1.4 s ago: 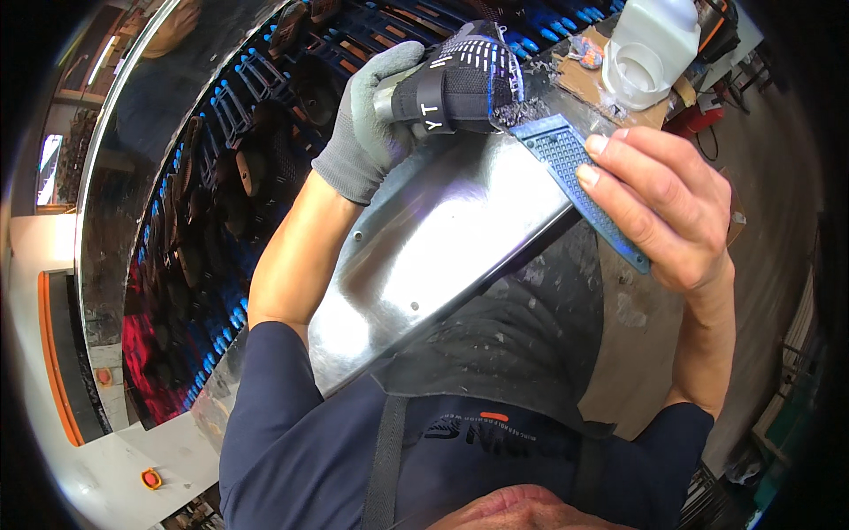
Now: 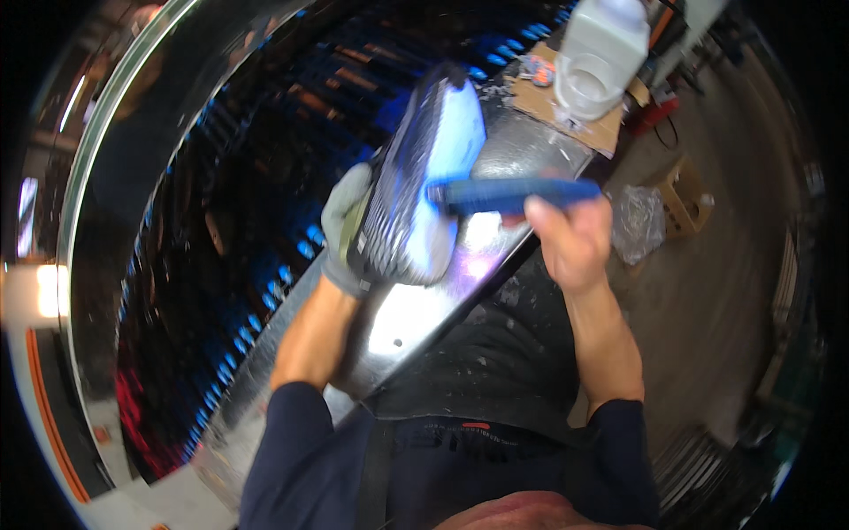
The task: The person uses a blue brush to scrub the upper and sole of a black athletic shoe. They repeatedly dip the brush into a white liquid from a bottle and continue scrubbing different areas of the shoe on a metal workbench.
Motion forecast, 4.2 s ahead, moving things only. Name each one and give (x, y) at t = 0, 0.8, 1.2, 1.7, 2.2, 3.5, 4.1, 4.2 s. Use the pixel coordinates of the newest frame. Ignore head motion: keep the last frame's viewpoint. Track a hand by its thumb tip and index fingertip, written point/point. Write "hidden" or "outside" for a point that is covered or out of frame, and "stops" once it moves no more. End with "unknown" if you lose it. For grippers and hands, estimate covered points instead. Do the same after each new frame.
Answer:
black athletic shoe: (418, 179) (354, 131) (329, 106) hidden hidden hidden hidden hidden
blue brush: (511, 195) (509, 194) (551, 189) (608, 125) (600, 79) (587, 71) stops
left hand: (350, 167)/(410, 151) (331, 100)/(344, 99) (330, 97)/(310, 91) (419, 147)/(387, 98) (497, 270)/(501, 236) (510, 279)/(516, 262) (505, 275)/(507, 259) (505, 273)/(509, 256)
right hand: (536, 195)/(520, 181) (543, 198)/(521, 200) (571, 196)/(547, 197) (624, 135)/(609, 126) (598, 72)/(601, 73) (680, 8)/(690, 20) outside/(692, 1) (690, 5)/(689, 7)

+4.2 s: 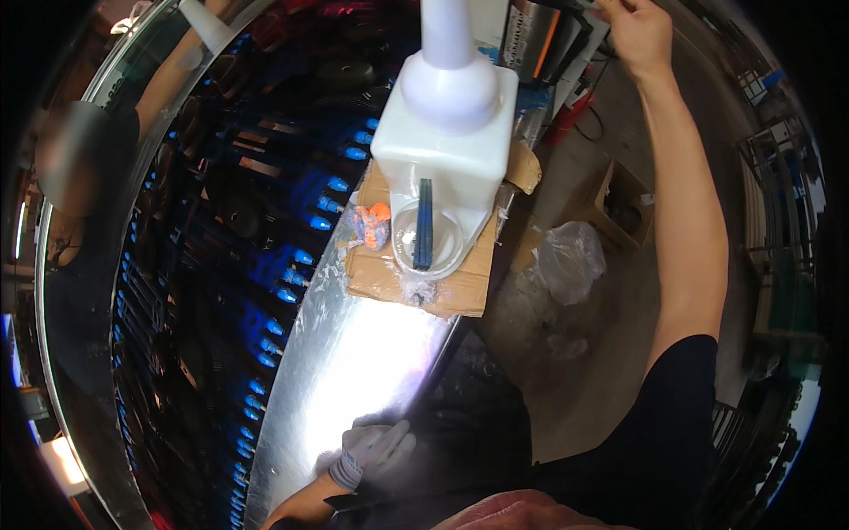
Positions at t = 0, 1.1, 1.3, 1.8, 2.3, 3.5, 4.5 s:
steel thermos with black and orange handle: (539, 38) (540, 49) (540, 49) (540, 49) (540, 49) (544, 43) (557, 39)
right hand: outside (542, 132)/(524, 114) (540, 124)/(521, 109) (528, 119)/(521, 105) (510, 115)/(540, 73) outside outside/(599, 12)

